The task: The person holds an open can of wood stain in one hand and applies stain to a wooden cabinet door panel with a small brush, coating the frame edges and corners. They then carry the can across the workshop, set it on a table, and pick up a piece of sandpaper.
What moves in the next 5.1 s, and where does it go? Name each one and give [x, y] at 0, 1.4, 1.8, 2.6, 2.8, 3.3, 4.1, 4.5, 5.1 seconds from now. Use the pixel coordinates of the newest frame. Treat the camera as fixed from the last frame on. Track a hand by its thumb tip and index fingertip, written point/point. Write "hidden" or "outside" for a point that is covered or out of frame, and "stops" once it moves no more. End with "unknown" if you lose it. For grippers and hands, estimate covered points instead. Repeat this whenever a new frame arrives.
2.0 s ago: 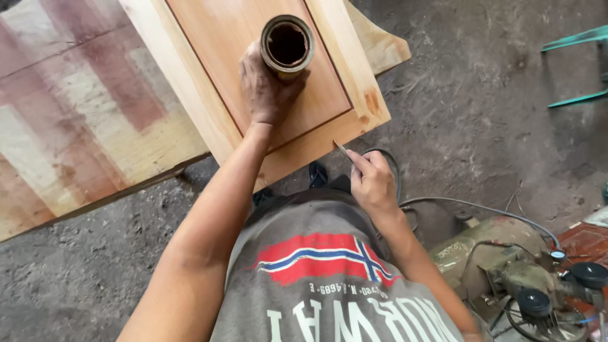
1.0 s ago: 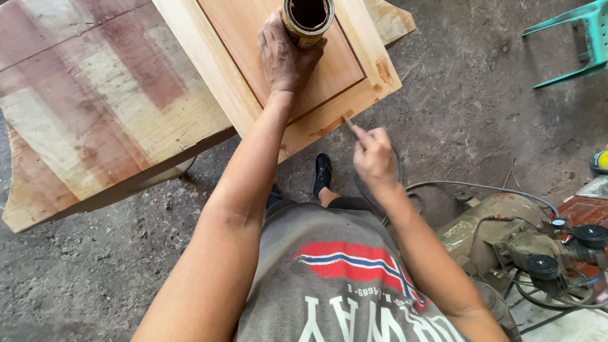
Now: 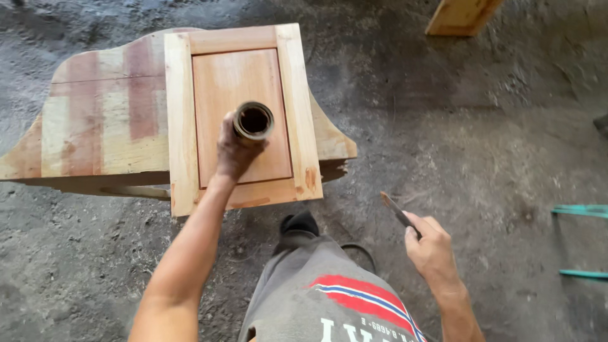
open metal can of wood stain: [253, 123] [285, 178] [267, 194] [252, 167] stops
small knife-like applicator with dark handle: [401, 216] [340, 71] [303, 103] [285, 113] [288, 115] [293, 138] [290, 102] [294, 90] [282, 72]
left hand: [266, 137]/[240, 111] [305, 162]/[272, 189] [285, 173]/[253, 210] [270, 158]/[230, 176] [271, 159]/[231, 177] [272, 155]/[230, 175] [272, 158]/[233, 175] [272, 157]/[233, 175] [273, 156]/[232, 170]
right hand: [409, 226]/[405, 210] [353, 62]/[342, 61] [312, 96]/[306, 96] [297, 106]/[283, 114] [301, 110]/[288, 116] [302, 129]/[291, 135] [302, 99]/[291, 104] [298, 95]/[284, 96] [293, 72]/[282, 73]

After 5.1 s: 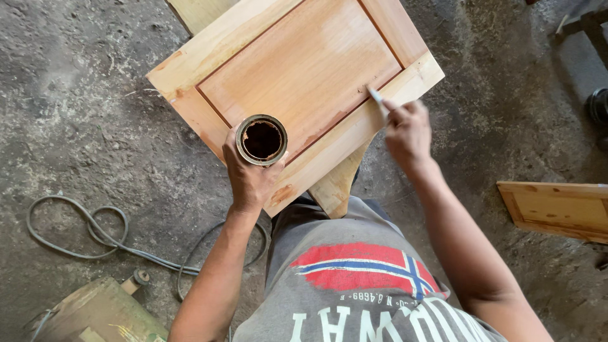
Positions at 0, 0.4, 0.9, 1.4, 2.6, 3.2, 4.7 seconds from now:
open metal can of wood stain: [261, 140] [259, 141] [279, 139] [293, 136] [278, 125] [279, 123] [276, 118]
small knife-like applicator with dark handle: [384, 104] [358, 118] [345, 139] [305, 139] [380, 108] [387, 97] [395, 86]
left hand: [284, 155]/[240, 126] [283, 156]/[239, 126] [291, 152]/[254, 116] [297, 145]/[274, 113] [299, 143]/[257, 107] stops
right hand: [391, 116]/[383, 103] [374, 124]/[362, 113] [365, 156]/[350, 140] [312, 157]/[304, 142] [388, 121]/[382, 106] [391, 110]/[384, 98] [397, 98]/[390, 87]

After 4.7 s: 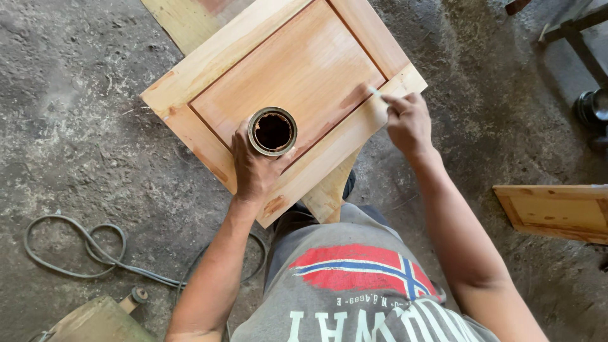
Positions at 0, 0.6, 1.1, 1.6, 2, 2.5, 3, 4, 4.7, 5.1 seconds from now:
small knife-like applicator with dark handle: [384, 98] [389, 102] [394, 91] [381, 103] [380, 99] [363, 116] [350, 126] [393, 114] [388, 122] [382, 119]
right hand: [387, 109]/[379, 98] [397, 110]/[390, 99] [400, 102]/[393, 90] [390, 114]/[380, 103] [387, 110]/[379, 97] [372, 128]/[362, 114] [360, 135]/[350, 122] [399, 123]/[392, 111] [390, 123]/[393, 127] [385, 127]/[380, 119]

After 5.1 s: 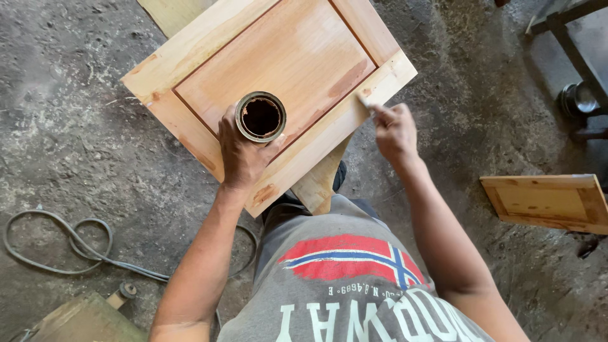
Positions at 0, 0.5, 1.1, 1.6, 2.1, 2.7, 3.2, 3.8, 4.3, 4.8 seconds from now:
open metal can of wood stain: [260, 117] [270, 120] [296, 123] [249, 90] [266, 63] stops
small knife-like applicator with dark handle: [374, 110] [352, 145] [313, 125] [389, 116] [427, 92] [404, 63] [410, 56] stops
left hand: [283, 139]/[245, 102] [283, 140]/[247, 101] [298, 138]/[286, 104] [273, 109]/[221, 83] [297, 77]/[255, 62] [299, 74]/[255, 59] stops
right hand: [377, 118]/[372, 110] [365, 158]/[352, 141] [319, 132]/[312, 122] [400, 128]/[401, 115] [438, 101]/[432, 89] [412, 67]/[402, 63] [415, 60]/[401, 58] [409, 62]/[393, 62] stops

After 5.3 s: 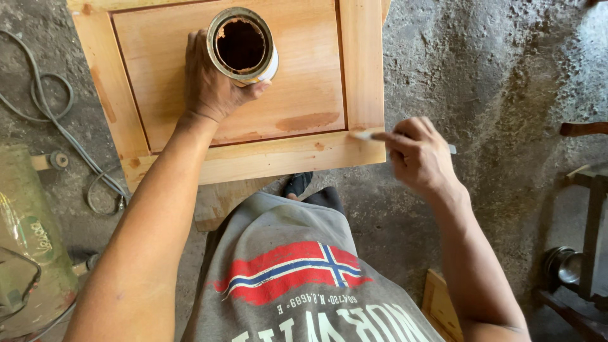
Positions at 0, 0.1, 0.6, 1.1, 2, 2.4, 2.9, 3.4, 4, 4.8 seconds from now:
small knife-like applicator with dark handle: [395, 141] [392, 140] [407, 136] [409, 136] [409, 143] [413, 140] [384, 151] [395, 137] [317, 162] [295, 170]
right hand: [391, 145]/[375, 135] [391, 145]/[375, 137] [400, 142]/[386, 135] [405, 140]/[394, 132] [408, 145]/[395, 137] [409, 145]/[398, 136] [382, 148]/[368, 141] [392, 143]/[379, 131] [308, 175]/[300, 154] [294, 180]/[281, 162]

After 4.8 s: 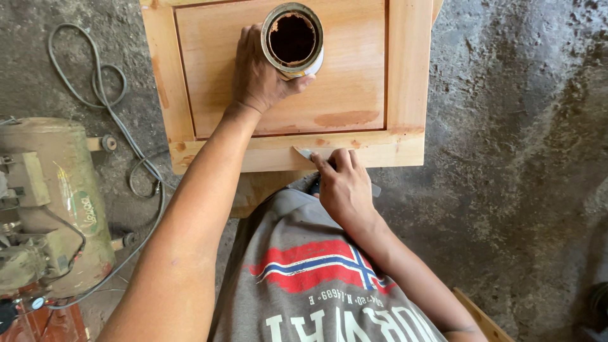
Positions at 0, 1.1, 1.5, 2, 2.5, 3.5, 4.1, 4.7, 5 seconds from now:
open metal can of wood stain: [293, 40] [293, 44] [291, 43] [293, 42] [292, 42] [287, 46] [290, 56] stops
small knife-like applicator with dark handle: [329, 166] [396, 160] [417, 156] [425, 161] [448, 156] [442, 160] [434, 205] [456, 199] [441, 199]
left hand: [312, 75]/[281, 29] [317, 77]/[286, 32] [314, 79]/[284, 37] [315, 78]/[284, 35] [314, 79]/[285, 38] [312, 86]/[287, 41] [317, 95]/[290, 43] [318, 94]/[293, 46] [315, 91]/[292, 45]
right hand: [326, 175]/[315, 157] [394, 174]/[387, 155] [418, 167]/[417, 150] [429, 171]/[423, 155] [449, 164]/[437, 148] [438, 159]/[425, 146] [440, 197]/[434, 196] [459, 204]/[458, 195] [426, 190]/[422, 182]

